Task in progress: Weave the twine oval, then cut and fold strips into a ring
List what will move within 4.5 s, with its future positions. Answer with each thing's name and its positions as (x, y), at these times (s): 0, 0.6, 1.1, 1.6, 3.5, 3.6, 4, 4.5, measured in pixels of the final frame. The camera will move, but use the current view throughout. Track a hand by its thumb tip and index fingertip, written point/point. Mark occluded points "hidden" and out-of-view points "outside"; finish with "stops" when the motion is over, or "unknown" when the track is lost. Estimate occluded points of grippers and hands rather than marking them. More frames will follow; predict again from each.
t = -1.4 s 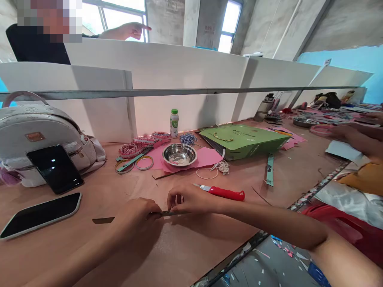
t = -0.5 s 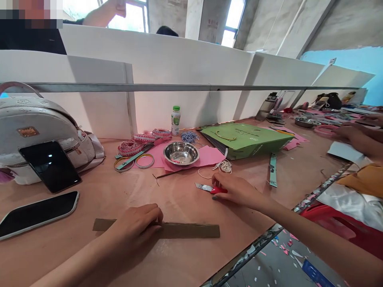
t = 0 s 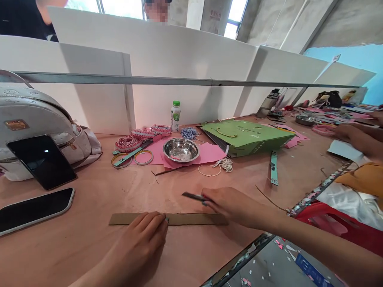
red utility knife: (207, 201) (186, 211) (189, 211) (200, 212) hidden hidden (192, 216) (203, 198)
left hand: (159, 232)/(171, 224) (161, 243)/(167, 224) (158, 244)/(167, 227) (150, 244)/(167, 227) (151, 238)/(168, 222) (151, 238)/(168, 222) (149, 236)/(168, 222) (154, 235)/(168, 224)
right hand: (206, 201)/(208, 205) (194, 212)/(192, 216) (198, 208)/(194, 214) (209, 210)/(203, 213) unknown

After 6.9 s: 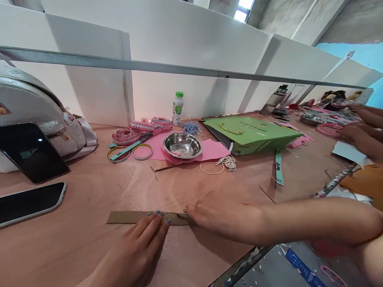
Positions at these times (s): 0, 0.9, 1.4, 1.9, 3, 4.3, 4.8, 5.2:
brown cardboard strip with teal printed back: (167, 218) (167, 217) (168, 218) (168, 218) (167, 219) (169, 220) (152, 222) (156, 208)
red utility knife: (199, 216) (201, 214) (204, 213) (209, 214) (234, 216) (258, 216) (214, 191) (216, 192)
left hand: (146, 246)/(166, 225) (147, 244)/(168, 225) (153, 245)/(168, 226) (147, 245)/(168, 225) (145, 245)/(168, 226) (147, 242)/(165, 226) (151, 222)/(147, 222) (163, 205)/(158, 201)
right hand: (200, 211)/(197, 218) (208, 206)/(204, 215) (213, 206)/(208, 214) (217, 208)/(212, 214) (243, 213)/(232, 216) (256, 216)/(261, 223) (207, 190)/(210, 189) (201, 170)/(193, 172)

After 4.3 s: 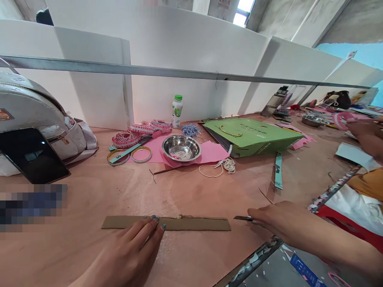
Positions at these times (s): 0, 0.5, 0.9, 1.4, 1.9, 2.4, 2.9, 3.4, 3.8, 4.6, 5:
brown cardboard strip with teal printed back: (166, 223) (149, 226) (152, 212) (172, 223) (167, 202) (168, 197) (162, 200) (161, 200) (161, 200) (159, 201) (157, 202)
red utility knife: (259, 220) (213, 194) (214, 196) (217, 185) stops
left hand: (143, 246)/(162, 230) (148, 226)/(144, 226) (159, 209)/(155, 205) (184, 178)/(181, 183) (178, 167)/(178, 171) (177, 166)/(176, 171) (178, 162)/(178, 168) (178, 164)/(175, 166) (179, 163)/(179, 167) (178, 164)/(177, 169) (181, 163)/(175, 170)
right hand: (255, 220)/(261, 228) (204, 194)/(208, 192) (197, 173)/(190, 175) (183, 180)/(180, 179) (180, 164)/(178, 168) (179, 163)/(177, 168) (174, 169)/(174, 175) (174, 170)/(174, 175) (177, 166)/(175, 171) (178, 164)/(176, 170) (174, 170)/(173, 174)

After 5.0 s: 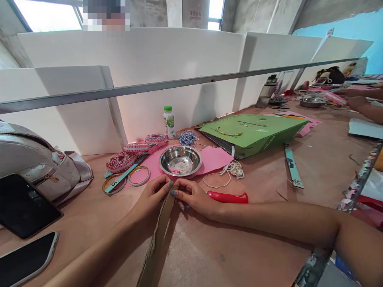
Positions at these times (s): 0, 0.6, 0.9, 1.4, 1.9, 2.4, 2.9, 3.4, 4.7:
brown cardboard strip with teal printed back: (157, 238) (156, 239) (157, 239) (145, 232) (126, 261) (129, 258) (136, 243) (138, 231) (135, 228)
red utility knife: (223, 197) (223, 197) (223, 197) (223, 197) (215, 199) (216, 210) (211, 245) (210, 229) (158, 220)
left hand: (178, 182)/(174, 190) (175, 185)/(173, 193) (172, 181)/(172, 189) (165, 204)/(172, 211) (157, 250)/(152, 249) (164, 245)/(171, 242) (167, 270)/(170, 268) (172, 280)/(175, 253) outside/(158, 241)
right hand: (172, 192)/(174, 195) (172, 195)/(175, 196) (173, 191)/(174, 194) (174, 195)/(176, 194) (215, 203)/(213, 197) (207, 206)/(205, 209) (197, 260)/(194, 240) (208, 233)/(211, 239) (162, 224)/(165, 220)

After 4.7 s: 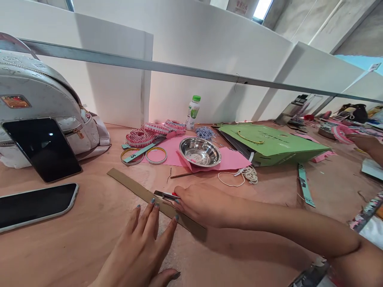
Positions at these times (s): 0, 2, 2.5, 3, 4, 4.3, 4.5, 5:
brown cardboard strip with teal printed back: (154, 202) (154, 202) (154, 203) (155, 202) (157, 208) stops
red utility knife: (180, 200) (199, 219) (207, 217) (214, 215) (213, 208) stops
left hand: (178, 266)/(177, 218) (156, 233)/(154, 207) (157, 233)/(153, 207) (156, 230)/(154, 209) (150, 202)/(144, 201) (151, 203)/(146, 200) (151, 204)/(145, 202) (152, 203)/(146, 204)
right hand: (180, 205)/(182, 202) (209, 226)/(198, 222) unknown

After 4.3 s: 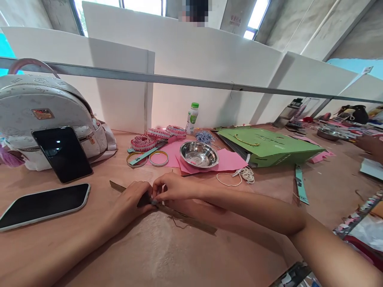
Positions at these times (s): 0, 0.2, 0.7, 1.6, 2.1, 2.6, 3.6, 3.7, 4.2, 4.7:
brown cardboard strip with teal printed back: (160, 206) (160, 206) (160, 206) (165, 213) (165, 212) (165, 212) (164, 213) (164, 213) (162, 213) (166, 218)
red utility knife: (209, 204) (209, 204) (209, 204) (196, 201) (186, 205) (192, 210) (235, 228) (236, 224) (219, 194) (221, 192)
left hand: (154, 200)/(150, 198) (154, 201)/(149, 200) (155, 201)/(150, 201) (159, 214)/(162, 215) unknown
right hand: (154, 202)/(155, 200) (153, 201)/(155, 200) (156, 202)/(155, 203) (191, 203)/(194, 205) (184, 208)/(187, 207) (197, 210)/(194, 211) (246, 227)/(238, 232) (235, 223)/(234, 224) (199, 200)/(195, 195) (166, 216)/(166, 214)

